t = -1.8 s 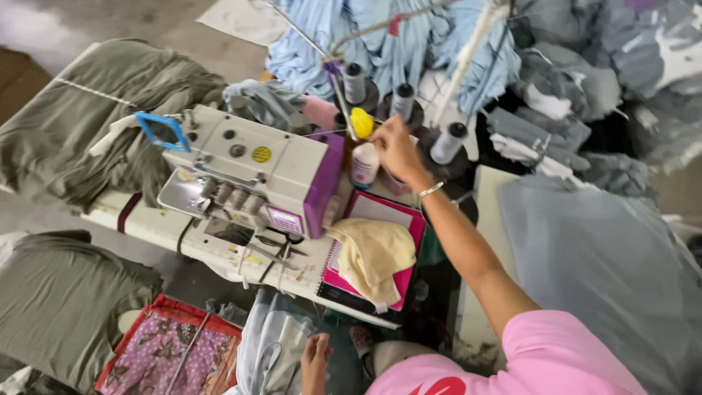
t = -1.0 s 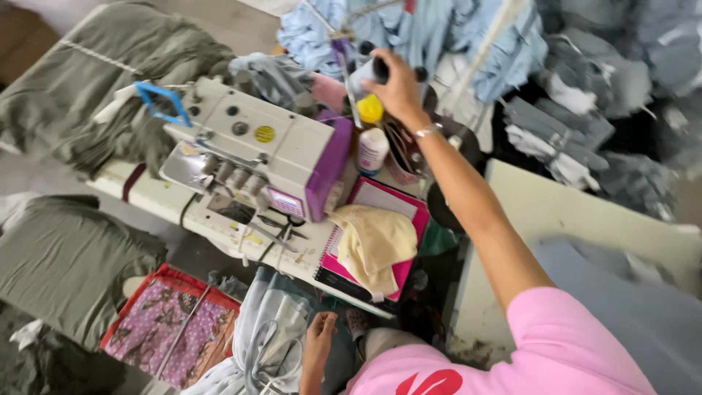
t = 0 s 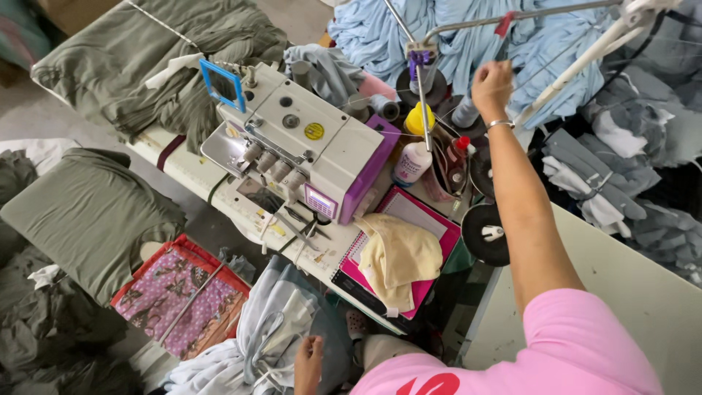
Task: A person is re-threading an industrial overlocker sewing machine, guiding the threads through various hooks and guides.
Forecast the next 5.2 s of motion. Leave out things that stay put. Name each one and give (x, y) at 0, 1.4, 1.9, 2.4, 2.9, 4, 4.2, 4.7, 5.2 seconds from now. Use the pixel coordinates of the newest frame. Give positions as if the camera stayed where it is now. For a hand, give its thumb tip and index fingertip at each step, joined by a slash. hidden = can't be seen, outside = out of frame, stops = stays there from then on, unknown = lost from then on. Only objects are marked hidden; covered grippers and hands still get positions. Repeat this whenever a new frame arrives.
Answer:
light blue thread cone: (465, 113) (465, 113) (465, 113) (465, 113) (465, 113) (471, 227) (467, 244) (481, 247) (417, 327)
left hand: (321, 339)/(325, 344) (516, 113)/(522, 126) (487, 113)/(487, 115) (495, 118)/(485, 115) (490, 134)/(494, 124) (478, 262)/(482, 247) (480, 282)/(484, 277) (431, 341)/(429, 339) (427, 341)/(424, 340)
right hand: (481, 58)/(479, 67) (486, 132)/(488, 127) (487, 111)/(483, 115) (488, 113)/(486, 132) (498, 112)/(511, 101) (488, 261)/(519, 235) (482, 287)/(514, 262) (531, 293)/(515, 292) (450, 349)/(459, 330)

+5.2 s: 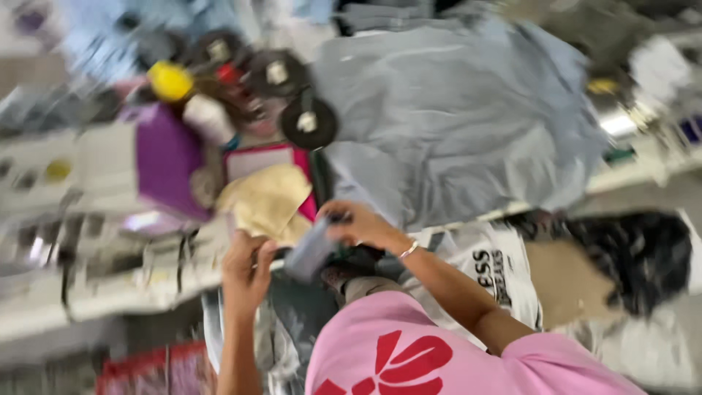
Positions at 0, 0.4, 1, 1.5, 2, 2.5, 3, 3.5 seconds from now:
light blue thread cone: (316, 247) (345, 223) (382, 261) (347, 235) (274, 187) (64, 88) hidden hidden
left hand: (276, 251)/(277, 253) (312, 253)/(311, 260) (330, 256)/(321, 266) (319, 273)/(311, 289) (321, 298)/(322, 299) (312, 331)/(308, 330) unknown
right hand: (326, 239)/(322, 221) (364, 231)/(354, 239) (362, 267)/(361, 243) (349, 246)/(348, 232) (295, 166)/(294, 164) (63, 107)/(21, 66) (49, 120)/(58, 150) (30, 78)/outside

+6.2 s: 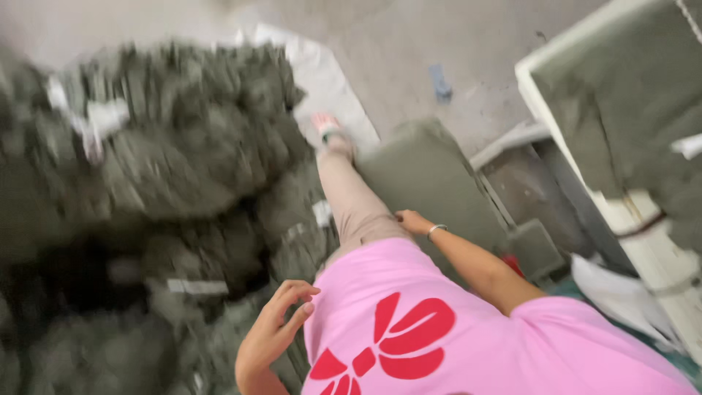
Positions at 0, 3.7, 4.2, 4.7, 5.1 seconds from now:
right hand: (389, 228)/(388, 230) (551, 252)/(543, 251) outside outside outside

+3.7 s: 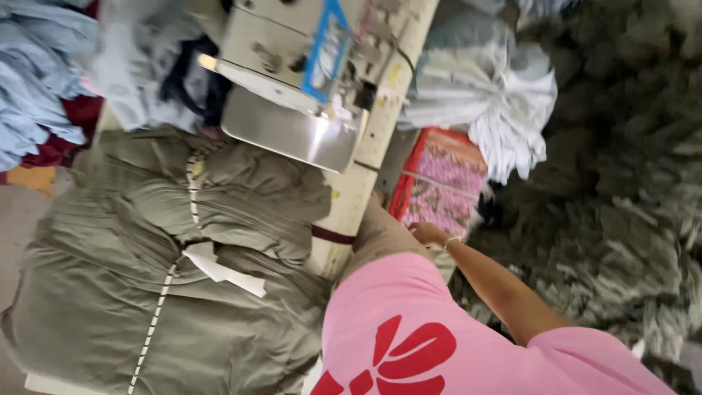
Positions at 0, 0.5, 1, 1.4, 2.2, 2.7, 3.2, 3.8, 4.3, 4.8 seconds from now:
right hand: (402, 234)/(397, 229) outside outside unknown

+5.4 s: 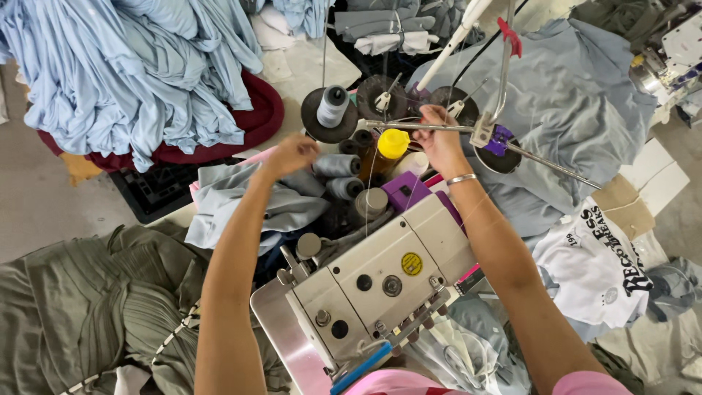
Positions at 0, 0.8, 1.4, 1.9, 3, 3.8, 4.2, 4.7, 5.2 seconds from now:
left hand: (326, 160)/(332, 153) (351, 160)/(355, 146) (351, 117)/(340, 82) (355, 104)/(349, 81) (338, 139)/(339, 139) (341, 133)/(343, 127) (350, 118)/(355, 89) (353, 110)/(352, 87) (362, 105)/(357, 81)
right hand: (421, 107)/(422, 108) (457, 158)/(460, 167) (501, 157)/(499, 161) (517, 215)/(516, 228) (455, 182)/(450, 181) (470, 91)/(470, 93) (428, 109)/(424, 111) (375, 105)/(375, 105) (333, 106)/(333, 109)

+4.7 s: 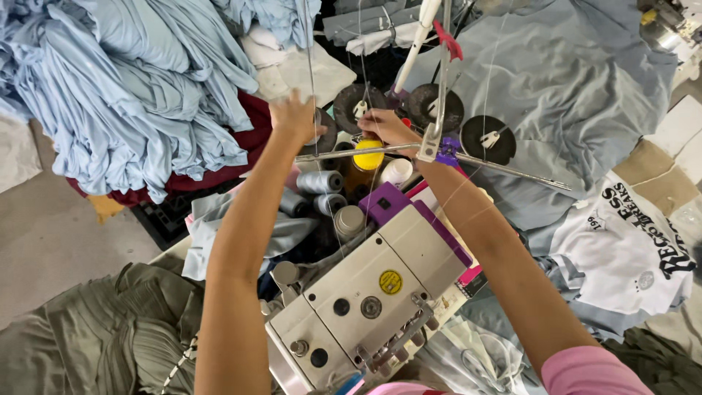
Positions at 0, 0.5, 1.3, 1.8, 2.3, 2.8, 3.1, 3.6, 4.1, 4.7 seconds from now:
light blue thread cone: (319, 182) (319, 182) (319, 182) (319, 182) (319, 182) (319, 182) (319, 182) (313, 194) (271, 242) (223, 295)
light blue thread cone: (307, 123) (308, 124) (299, 129) (299, 129) (299, 129) (299, 129) (299, 129) (302, 136) (245, 218) (310, 191)
left hand: (326, 129)/(323, 105) (332, 124)/(324, 100) (341, 115)/(352, 94) (330, 121)/(332, 122) (334, 109)/(335, 109) (330, 118)/(333, 124) (339, 125)/(342, 127) (309, 210)/(315, 196) (270, 248)/(228, 205) (233, 306)/(204, 297)
right hand: (343, 122)/(344, 122) (301, 130)/(303, 133) (315, 119)/(311, 113) (320, 133)/(317, 127) (321, 111)/(323, 126) (324, 122)/(328, 138) (333, 137)/(332, 147) (286, 148)/(296, 99) (263, 229)/(246, 188) (318, 210)/(314, 185)

